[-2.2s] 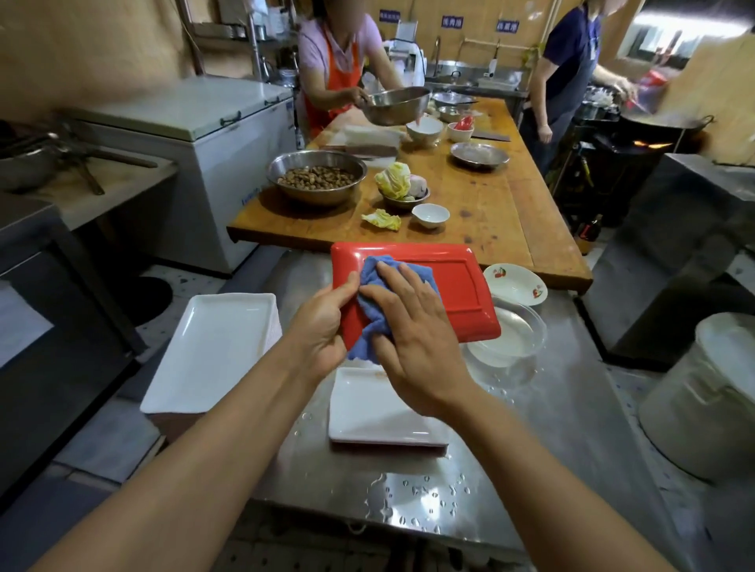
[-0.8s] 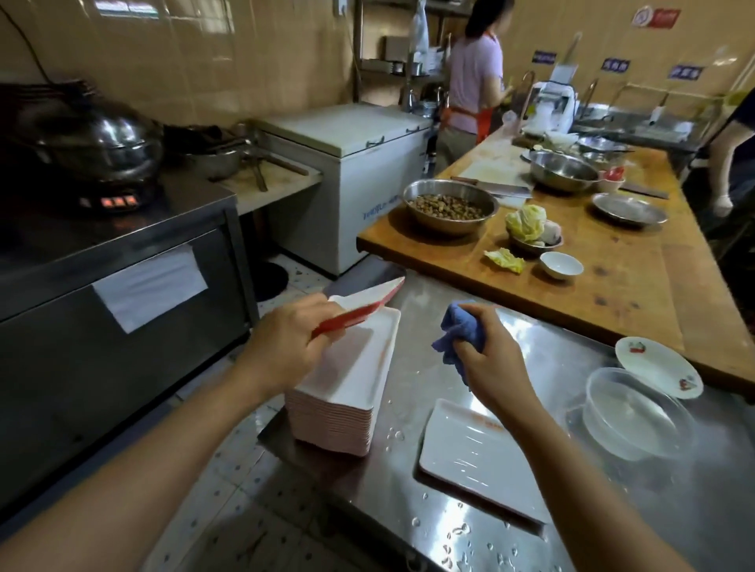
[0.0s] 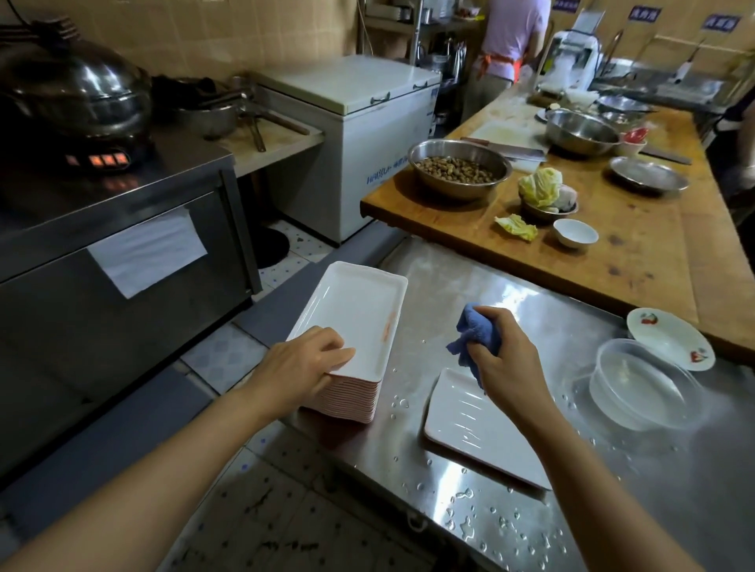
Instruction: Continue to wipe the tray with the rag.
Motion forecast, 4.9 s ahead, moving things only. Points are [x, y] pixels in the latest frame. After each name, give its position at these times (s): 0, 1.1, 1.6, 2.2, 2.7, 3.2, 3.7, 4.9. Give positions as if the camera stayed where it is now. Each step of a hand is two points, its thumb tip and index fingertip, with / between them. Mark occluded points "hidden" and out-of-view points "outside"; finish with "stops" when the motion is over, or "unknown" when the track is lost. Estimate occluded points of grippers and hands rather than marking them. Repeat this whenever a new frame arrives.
blue rag: [474, 335] [525, 442] [532, 410] [444, 390] [437, 441] [478, 451] [464, 410] [534, 481]
left hand: [320, 383]/[343, 358] [436, 415]/[429, 395] [424, 415]/[436, 389] [431, 416]/[438, 384] [435, 416]/[449, 393] [430, 409]/[439, 396] stops
right hand: [474, 343]/[467, 317] [518, 451]/[527, 428] [538, 417]/[543, 410] [428, 400]/[443, 382] [438, 454]/[434, 422] [487, 470]/[480, 455] [458, 443]/[459, 430] [536, 525]/[535, 510]

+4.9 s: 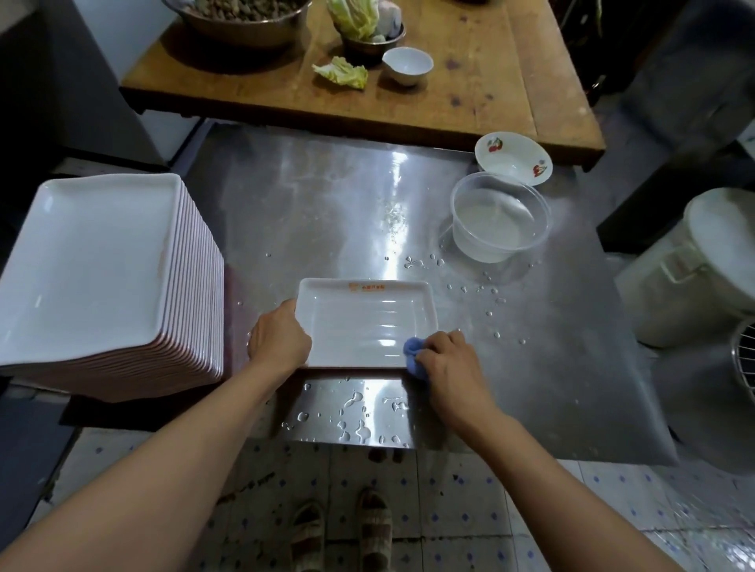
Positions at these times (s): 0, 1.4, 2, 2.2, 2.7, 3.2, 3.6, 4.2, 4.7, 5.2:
blue rag: [415, 356] [479, 308] [331, 150] [311, 128] [415, 133] [470, 251] [557, 251] [407, 113] [516, 147] [501, 193]
red and white tray: [366, 323] [371, 286] [330, 269] [318, 262] [354, 199] [387, 183] [409, 213] [394, 216] [379, 180] [384, 173]
left hand: [294, 332]/[302, 310] [369, 292]/[370, 280] [296, 245]/[315, 215] [276, 228]/[296, 197] [291, 164]/[306, 133] [333, 171]/[348, 153] [416, 107]/outside [378, 154]/[372, 72] [305, 132]/[303, 75] [319, 128]/[325, 134]
right hand: [425, 395]/[421, 382] [489, 302]/[472, 299] [337, 155]/[325, 82] [317, 116]/[310, 42] [416, 131]/[435, 57] [445, 243]/[497, 157] [528, 282]/[550, 164] [412, 117]/[380, 34] [522, 154]/[506, 87] [494, 228]/[506, 143]

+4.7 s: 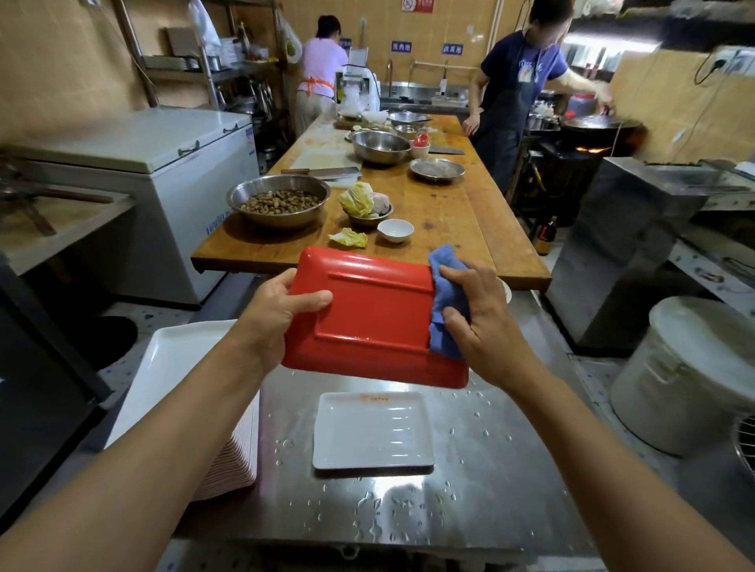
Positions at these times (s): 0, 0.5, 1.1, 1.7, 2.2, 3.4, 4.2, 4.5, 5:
blue rag: [446, 301] [443, 324] [337, 334] [394, 331] [334, 329] [340, 371] [396, 428] [405, 420] [335, 410]
red and white tray: [377, 316] [380, 311] [382, 332] [321, 343] [201, 308] [188, 379] [178, 383] stops
left hand: [339, 303]/[335, 273] [342, 294]/[345, 296] [331, 312]/[340, 316] [269, 321]/[279, 325] [163, 318]/[160, 298] [211, 464]/[192, 424] [327, 442]/[319, 425] [310, 448]/[310, 429] [316, 444]/[313, 424]
right hand: [446, 306]/[437, 272] [443, 343]/[441, 299] [338, 338]/[339, 297] [400, 320]/[394, 314] [336, 321]/[330, 305] [338, 367]/[332, 349] [398, 442]/[400, 421] [421, 464]/[416, 447] [347, 412]/[337, 398]

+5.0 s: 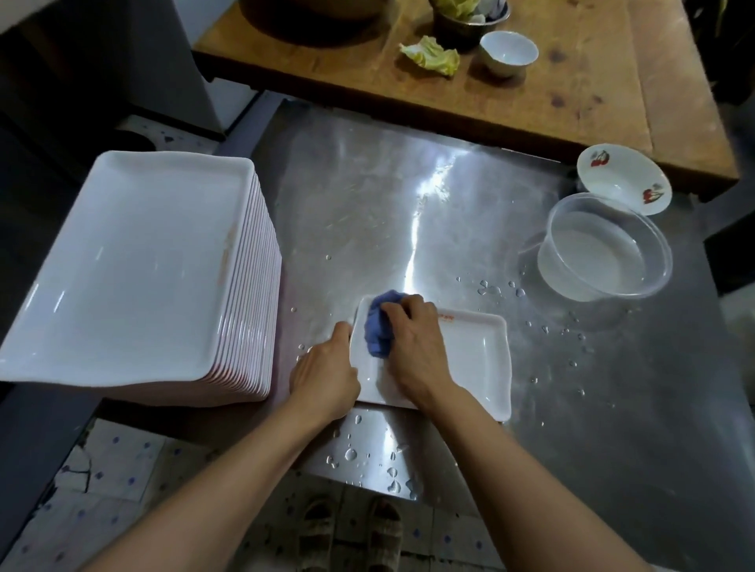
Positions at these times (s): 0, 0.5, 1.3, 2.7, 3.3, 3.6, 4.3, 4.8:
blue rag: [381, 322] [365, 382] [434, 387] [551, 402] [579, 422] [597, 415] [535, 179] [700, 162]
red and white tray: [432, 359] [431, 358] [435, 363] [445, 374] [446, 366] [459, 343] [476, 367] [552, 349]
left hand: [351, 361]/[349, 334] [346, 359]/[363, 341] [353, 351]/[355, 343] [418, 385]/[409, 349] [444, 399]/[463, 379] [447, 348]/[467, 337] [446, 323]/[466, 289] [462, 281]/[515, 227]
right hand: [397, 329]/[385, 306] [382, 395]/[359, 383] [442, 394]/[430, 378] [574, 429]/[553, 409] [601, 448]/[583, 450] [610, 431]/[588, 420] [566, 201]/[553, 91] outside/[711, 86]

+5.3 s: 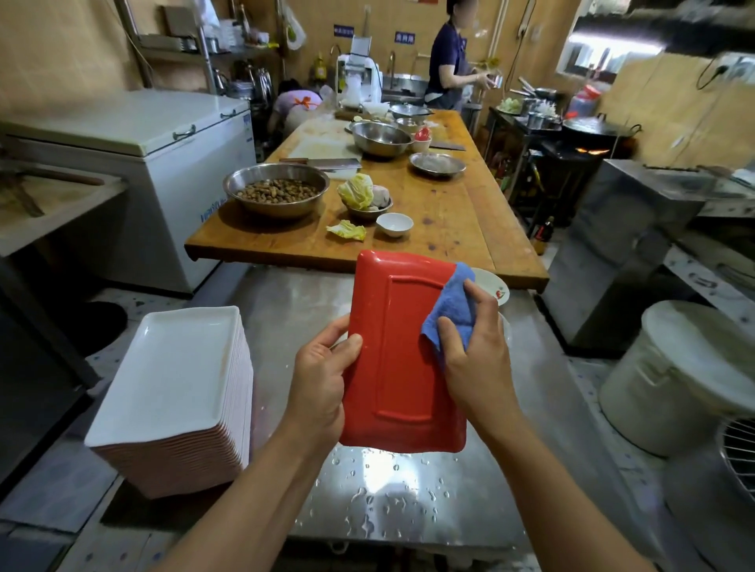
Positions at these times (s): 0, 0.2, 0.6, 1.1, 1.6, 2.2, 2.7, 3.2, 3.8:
blue rag: [449, 307] [455, 290] [432, 344] [451, 352] [446, 306] [448, 296] [468, 332] [367, 350] [411, 332]
red and white tray: [406, 350] [417, 350] [389, 337] [393, 330] [395, 330] [378, 321] [388, 318] [396, 326] [350, 352]
left hand: [364, 335]/[372, 311] [376, 336]/[382, 312] [351, 326]/[355, 308] [374, 304]/[334, 253] [386, 315]/[390, 265] [350, 310]/[348, 262] [346, 300]/[347, 290] [339, 300]/[356, 307] [306, 322]/[316, 313]
right hand: [443, 312]/[462, 275] [454, 282]/[465, 260] [424, 341]/[442, 312] [426, 363]/[449, 326] [432, 328]/[431, 263] [446, 303]/[441, 268] [462, 340]/[468, 291] [358, 357]/[356, 316] [404, 330]/[399, 331]

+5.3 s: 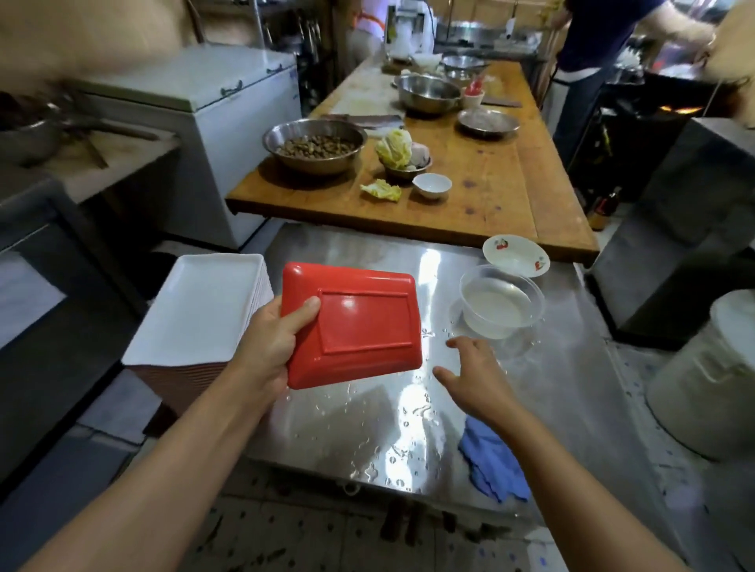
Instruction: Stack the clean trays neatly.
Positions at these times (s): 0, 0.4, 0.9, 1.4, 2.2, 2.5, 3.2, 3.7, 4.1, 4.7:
red and white tray: [352, 324] [258, 250] [182, 287] [181, 315] [203, 304] [192, 304] [194, 305] [169, 309] [155, 320] [161, 323]
stack of red and white trays: [204, 333] [204, 333] [204, 333] [204, 333] [204, 333] [204, 333] [185, 332] [160, 334] [144, 345] [151, 347]
left hand: [318, 298]/[324, 290] [237, 245]/[230, 222] [172, 321]/[177, 312] [159, 354]/[174, 365] [216, 358]/[210, 329] [127, 313]/[139, 310] [139, 306]/[190, 309] [107, 306]/[160, 313] [103, 327]/[140, 330] [125, 329]/[152, 334]
right hand: [435, 364]/[446, 337] [342, 302]/[353, 273] [269, 300]/[282, 277] [259, 318]/[279, 300] [256, 323]/[270, 305] [230, 315]/[269, 315] [223, 309]/[210, 315] [196, 329]/[203, 320] [186, 336]/[200, 326] [188, 364]/[194, 333]

